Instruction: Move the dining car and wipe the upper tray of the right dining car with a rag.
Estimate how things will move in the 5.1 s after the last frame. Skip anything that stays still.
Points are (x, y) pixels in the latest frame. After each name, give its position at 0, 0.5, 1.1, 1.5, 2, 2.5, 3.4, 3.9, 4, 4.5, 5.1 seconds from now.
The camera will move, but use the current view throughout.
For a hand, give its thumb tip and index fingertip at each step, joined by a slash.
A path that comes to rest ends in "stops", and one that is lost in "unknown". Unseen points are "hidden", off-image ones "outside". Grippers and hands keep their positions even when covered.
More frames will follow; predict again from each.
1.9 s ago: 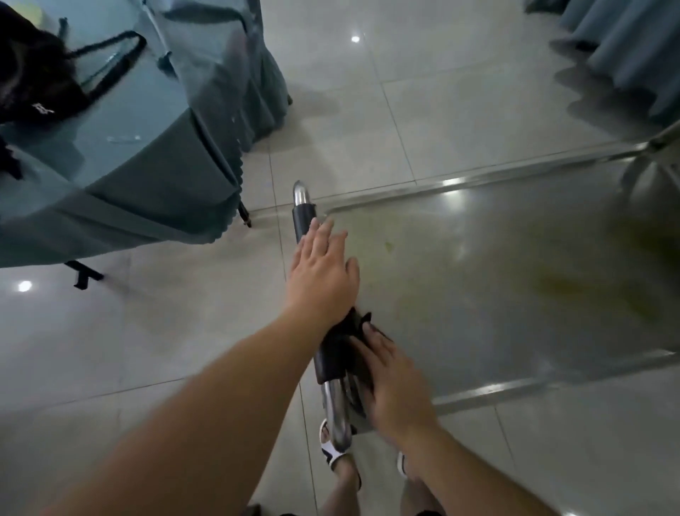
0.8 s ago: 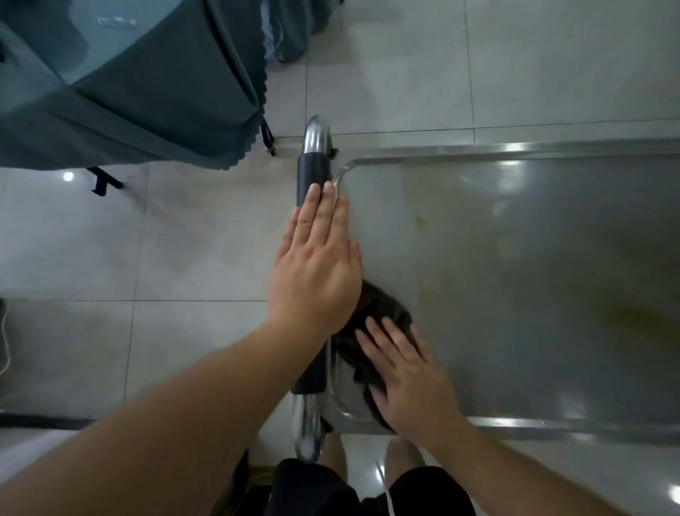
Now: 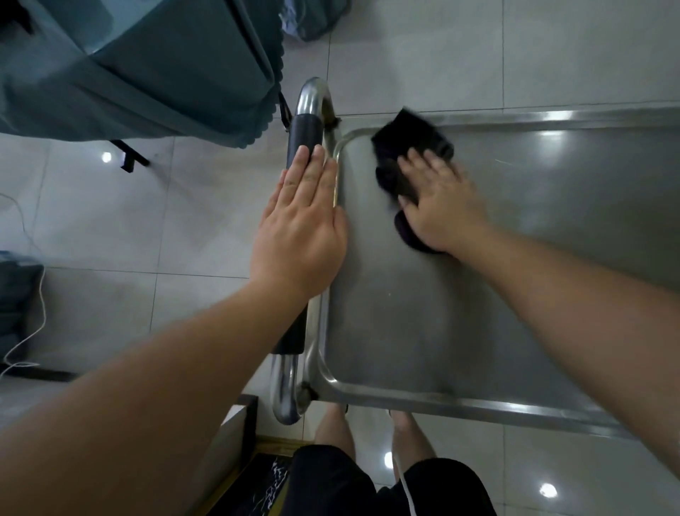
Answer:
dark cleaning rag: (410, 170) (418, 319) (467, 220) (493, 336) (564, 156) (577, 336) (647, 349) (321, 333) (314, 336) (623, 338) (369, 289)
left hand: (334, 198)/(323, 149) (338, 199)/(325, 151) (352, 208)/(324, 149) (357, 211)/(319, 154) (356, 211)/(323, 156) (359, 212)/(323, 160) (355, 209)/(323, 156) (354, 204)/(323, 152) stops
right hand: (401, 200)/(402, 162) (456, 353)/(420, 318) (464, 261)/(461, 216) (528, 377)/(494, 330) (546, 176)/(554, 141) (582, 384)/(572, 330) (633, 390)/(645, 342) (328, 385)/(323, 329) (319, 384)/(305, 334) (582, 363)/(622, 334) (376, 336)/(370, 283)

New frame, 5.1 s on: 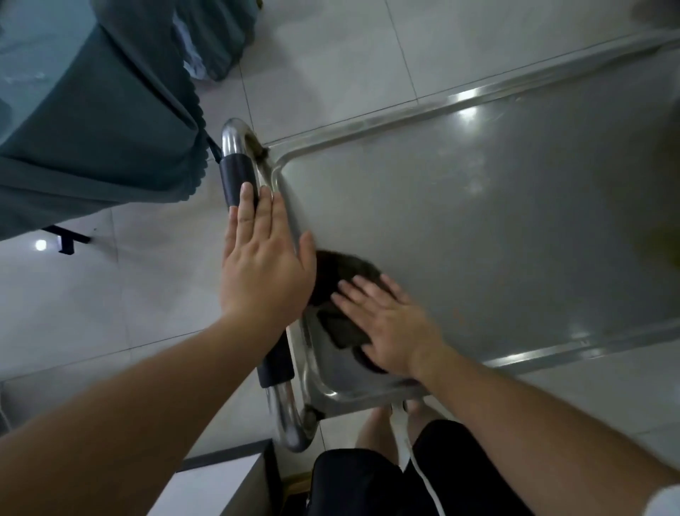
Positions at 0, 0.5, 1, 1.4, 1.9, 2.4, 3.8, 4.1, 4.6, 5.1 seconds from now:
dark cleaning rag: (342, 298) (476, 185) (376, 205) (485, 111) (324, 253) (456, 101) (522, 275) (546, 268) outside (673, 229)
left hand: (305, 224)/(267, 185) (304, 222)/(268, 183) (300, 227)/(268, 191) (303, 233)/(266, 194) (304, 234)/(268, 198) (303, 232)/(264, 194) (323, 254)/(318, 214) (456, 247)/(435, 215) (488, 211)/(457, 182) (479, 214)/(450, 185)
right hand: (361, 339)/(341, 292) (447, 216)/(475, 181) (396, 242)/(379, 203) (452, 146)/(480, 115) (356, 276)/(320, 253) (432, 131)/(459, 92) (532, 318)/(517, 273) (557, 311)/(544, 267) outside (639, 272)/(667, 227)

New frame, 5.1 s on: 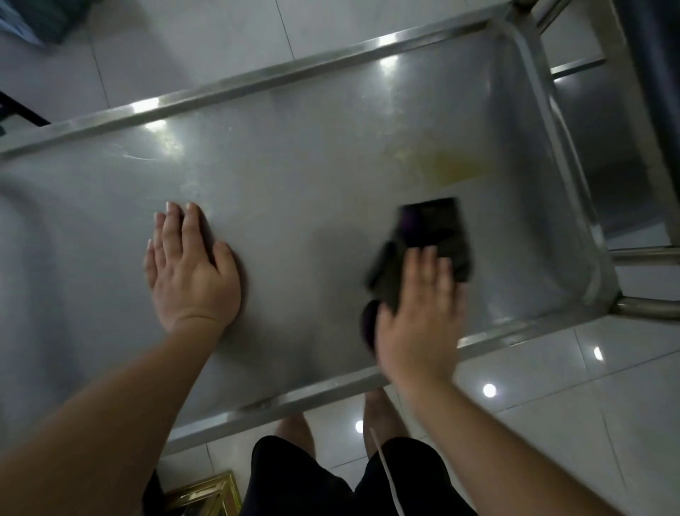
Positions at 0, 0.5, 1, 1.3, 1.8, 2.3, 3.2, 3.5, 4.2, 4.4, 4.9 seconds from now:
dark cleaning rag: (420, 255) (450, 135) (247, 191) (340, 88) (270, 117) (381, 61) (519, 238) (431, 70) (422, 284) (374, 205) (319, 103)
right hand: (386, 304)/(417, 252) (447, 185)/(456, 129) (253, 250)/(245, 192) (348, 135)/(343, 83) (257, 175)/(262, 116) (381, 84)/(387, 24) (509, 286)/(521, 229) (422, 112)/(435, 60) (429, 343)/(423, 284) (379, 259)/(375, 199) (308, 158)/(324, 101)

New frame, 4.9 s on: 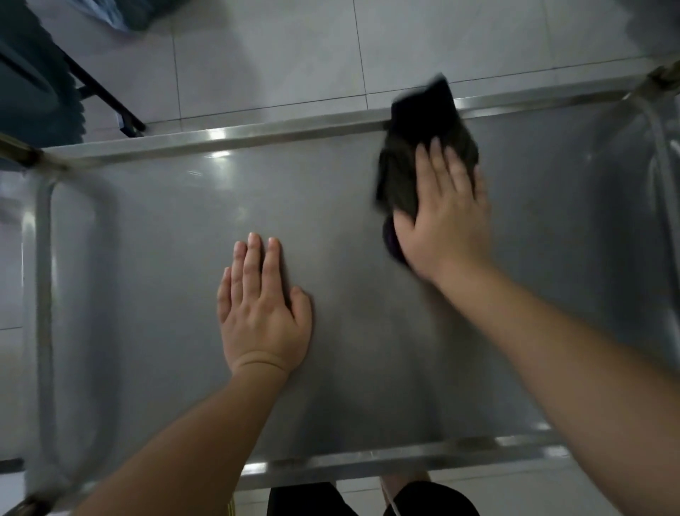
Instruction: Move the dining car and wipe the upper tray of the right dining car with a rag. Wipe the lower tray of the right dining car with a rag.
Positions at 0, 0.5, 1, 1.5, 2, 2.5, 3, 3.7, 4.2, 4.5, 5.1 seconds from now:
dark cleaning rag: (423, 154) (366, 300) (328, 159) (329, 401) (350, 318) (369, 422) outside outside outside outside (230, 411)
left hand: (291, 288)/(263, 240) (291, 288)/(263, 241) (286, 286)/(265, 238) (238, 311)/(232, 263) (190, 406)/(192, 357) (170, 458)/(179, 405) outside outside outside outside (164, 440)/(136, 418)
right hand: (399, 208)/(427, 151) (362, 360)/(366, 293) (317, 213)/(328, 158) (328, 466)/(326, 399) (350, 366)/(356, 309) (340, 455)/(383, 407) outside outside outside outside (242, 414)/(231, 389)

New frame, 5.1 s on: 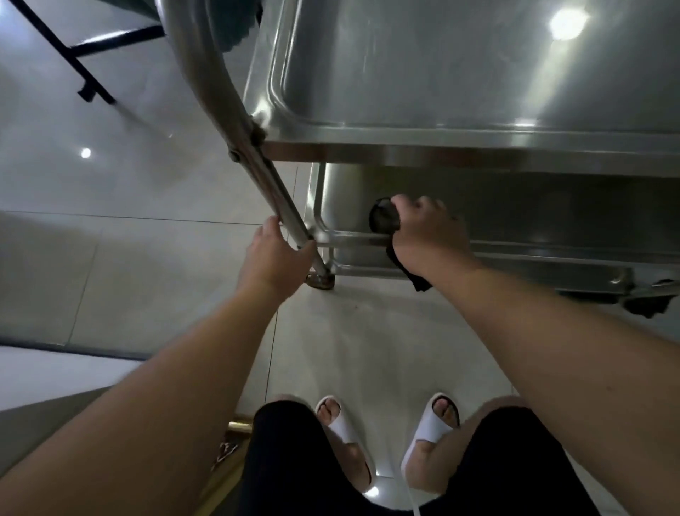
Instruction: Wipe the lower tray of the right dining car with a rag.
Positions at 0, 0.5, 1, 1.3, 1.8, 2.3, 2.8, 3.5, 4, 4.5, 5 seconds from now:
dark cleaning rag: (391, 229) (362, 197) (443, 200) (492, 184) (362, 188) (399, 183) (351, 236) (341, 237) (330, 225) (473, 216) (531, 219)
left hand: (311, 239)/(279, 218) (302, 204)/(301, 218) (298, 205)/(290, 218) (295, 202)/(288, 215) (298, 204)/(292, 217) (299, 205)/(291, 218) (300, 207)/(291, 220) (300, 205)/(291, 218) (300, 205)/(292, 220) (302, 202)/(293, 210) (495, 237)/(491, 222)
right hand: (411, 228)/(397, 204) (354, 208)/(358, 187) (447, 203)/(455, 189) (477, 188)/(500, 173) (359, 193)/(360, 169) (389, 191)/(401, 166) (356, 242)/(351, 228) (349, 247)/(336, 229) (330, 238)/(320, 215) (471, 224)/(473, 197) (534, 223)/(534, 195)

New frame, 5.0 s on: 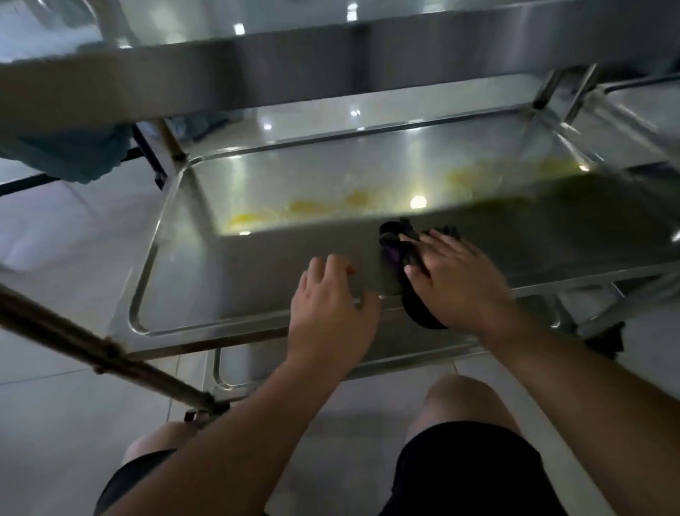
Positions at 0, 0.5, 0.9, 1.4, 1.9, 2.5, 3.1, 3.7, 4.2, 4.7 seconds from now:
dark cleaning rag: (409, 261) (493, 245) (541, 232) (534, 201) (586, 202) (495, 258) (413, 221) (540, 227) (271, 307) (531, 264)
left hand: (366, 289)/(356, 270) (391, 272)/(375, 253) (388, 275)/(374, 254) (385, 281)/(374, 256) (392, 278)/(376, 255) (394, 279)/(375, 255) (383, 275)/(371, 254) (226, 309)/(213, 293) (227, 299)/(213, 287) (225, 299)/(214, 290)
right hand: (410, 263)/(405, 235) (484, 243)/(485, 215) (536, 232)/(533, 204) (524, 201)/(546, 180) (583, 193)/(593, 184) (504, 264)/(499, 243) (400, 224)/(415, 198) (529, 223)/(553, 210) (274, 337)/(275, 291) (532, 246)/(544, 272)

